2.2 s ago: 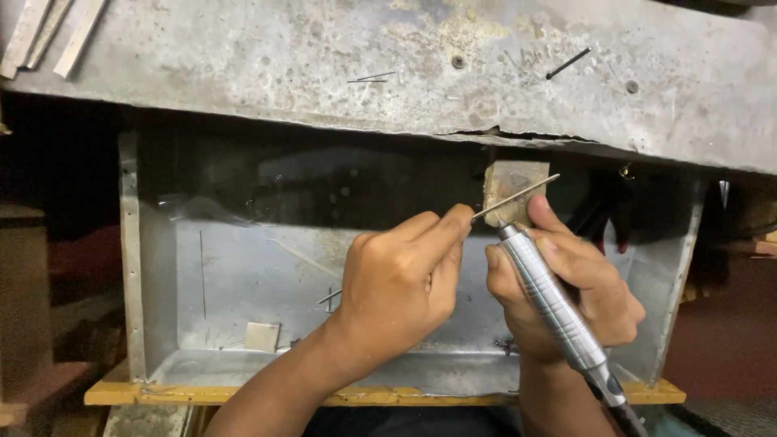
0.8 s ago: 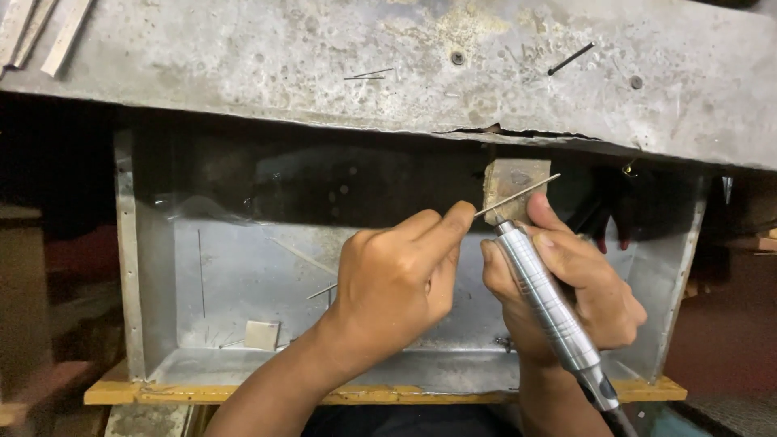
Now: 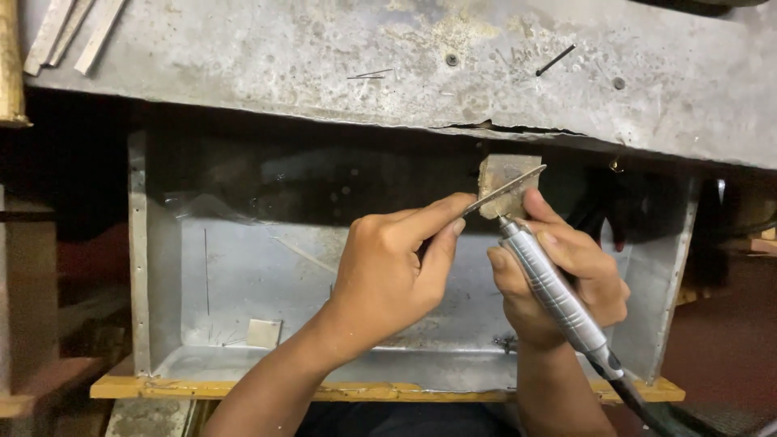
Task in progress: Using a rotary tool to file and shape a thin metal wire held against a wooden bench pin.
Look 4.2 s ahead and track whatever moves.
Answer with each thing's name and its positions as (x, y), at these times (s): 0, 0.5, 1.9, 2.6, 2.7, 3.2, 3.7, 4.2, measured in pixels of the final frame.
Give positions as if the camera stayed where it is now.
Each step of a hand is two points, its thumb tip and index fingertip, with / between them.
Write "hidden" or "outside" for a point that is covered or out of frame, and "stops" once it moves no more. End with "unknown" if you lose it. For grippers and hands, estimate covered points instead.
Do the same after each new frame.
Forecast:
silver rotary tool handpiece: (555, 291) (558, 304) (542, 281) stops
left hand: (455, 227)/(474, 201) (462, 221)/(475, 201) (434, 225)/(472, 199) (437, 225)/(471, 199) (436, 225)/(471, 196) (441, 224)/(472, 198) (434, 229)/(471, 195) (434, 233)/(471, 195)
right hand: (493, 255)/(545, 241) (505, 270)/(551, 253) (477, 232)/(532, 241) (481, 231)/(534, 242) (483, 226)/(531, 242) (497, 223)/(538, 239) (489, 226)/(537, 239) (478, 227)/(533, 241)

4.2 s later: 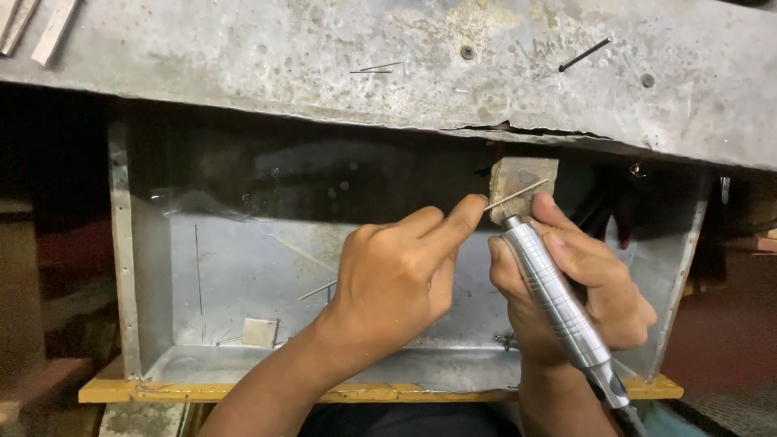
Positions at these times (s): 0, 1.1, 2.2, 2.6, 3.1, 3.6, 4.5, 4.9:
silver rotary tool handpiece: (559, 295) (559, 294) (559, 295) (562, 296) (559, 294) (563, 299) (558, 299) (577, 305)
left hand: (440, 239)/(481, 201) (438, 240)/(481, 198) (428, 246)/(480, 196) (431, 244)/(481, 194) (430, 244)/(481, 196) (448, 236)/(480, 203) (467, 227)/(483, 199) (461, 226)/(482, 199)
right hand: (488, 235)/(548, 252) (491, 237)/(550, 251) (488, 232)/(549, 251) (497, 234)/(554, 251) (486, 230)/(549, 250) (497, 244)/(558, 254) (499, 258)/(557, 256) (508, 263)/(562, 251)

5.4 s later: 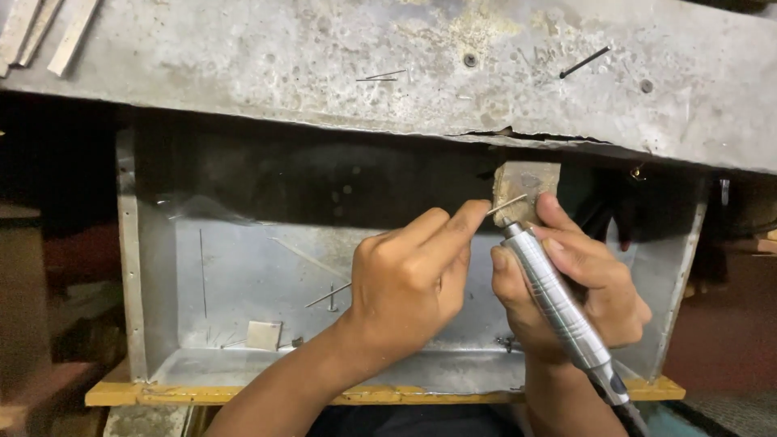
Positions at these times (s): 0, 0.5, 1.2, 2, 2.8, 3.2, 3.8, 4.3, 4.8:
left hand: (453, 235)/(485, 205) (440, 241)/(481, 206) (447, 238)/(484, 209) (441, 240)/(483, 208) (435, 248)/(480, 206) (437, 242)/(480, 208) (437, 246)/(479, 206) (430, 248)/(472, 213) (437, 248)/(474, 211)
right hand: (496, 255)/(548, 252) (496, 235)/(548, 254) (495, 240)/(551, 251) (504, 237)/(557, 253) (495, 234)/(550, 253) (494, 236)/(550, 253) (495, 232)/(553, 252) (497, 236)/(554, 253) (496, 228)/(553, 250)

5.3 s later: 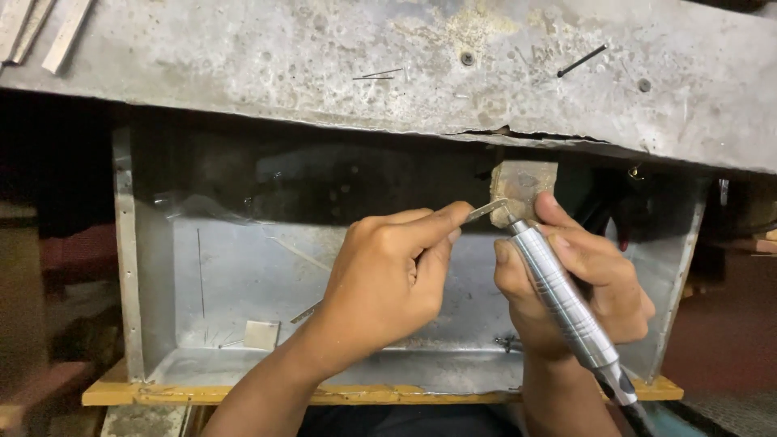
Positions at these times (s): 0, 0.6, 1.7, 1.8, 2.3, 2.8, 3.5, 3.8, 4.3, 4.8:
silver rotary tool handpiece: (565, 297) (560, 295) (592, 320) (591, 325) (641, 324) (608, 324) (560, 306) (561, 297) stops
thin flat metal wire: (476, 214) (482, 212) (293, 242) stops
thin flat metal wire: (312, 261) (312, 261) (312, 261) (312, 261) (433, 276) (479, 212) (484, 205) (487, 206) (491, 204) (495, 204)
left hand: (447, 234)/(474, 210) (429, 248)/(469, 212) (357, 291)/(345, 315) (363, 293)/(350, 326) (405, 301)/(431, 295) (468, 236)/(477, 230) (477, 218)/(485, 204) (469, 218)/(476, 223) (457, 225)/(471, 226) (453, 233)/(482, 205)
right hand: (508, 231)/(558, 252) (495, 222)/(549, 251) (537, 288)/(581, 281) (533, 290)/(578, 282) (595, 285)/(634, 281) (545, 280)/(593, 271) (494, 255)/(545, 251) (499, 243)/(552, 242) (498, 232)/(547, 245) (508, 219)/(547, 242)

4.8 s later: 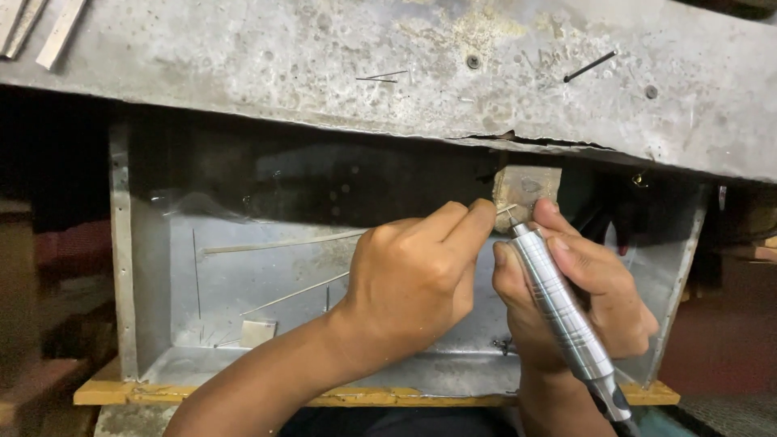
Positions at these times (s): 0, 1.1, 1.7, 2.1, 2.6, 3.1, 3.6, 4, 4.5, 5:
left hand: (456, 242)/(486, 214) (458, 244)/(489, 209) (454, 247)/(486, 214) (460, 246)/(480, 224) (458, 244)/(478, 228) (457, 246)/(485, 214) (459, 251)/(483, 219) (456, 244)/(484, 215) (457, 246)/(483, 215) (479, 231)/(483, 239)
right hand: (512, 229)/(551, 254) (492, 237)/(551, 250) (491, 245)/(552, 256) (498, 239)/(551, 255) (497, 237)/(551, 254) (492, 232)/(551, 250) (489, 238)/(548, 254) (490, 237)/(550, 250) (493, 239)/(551, 251) (493, 243)/(550, 258)

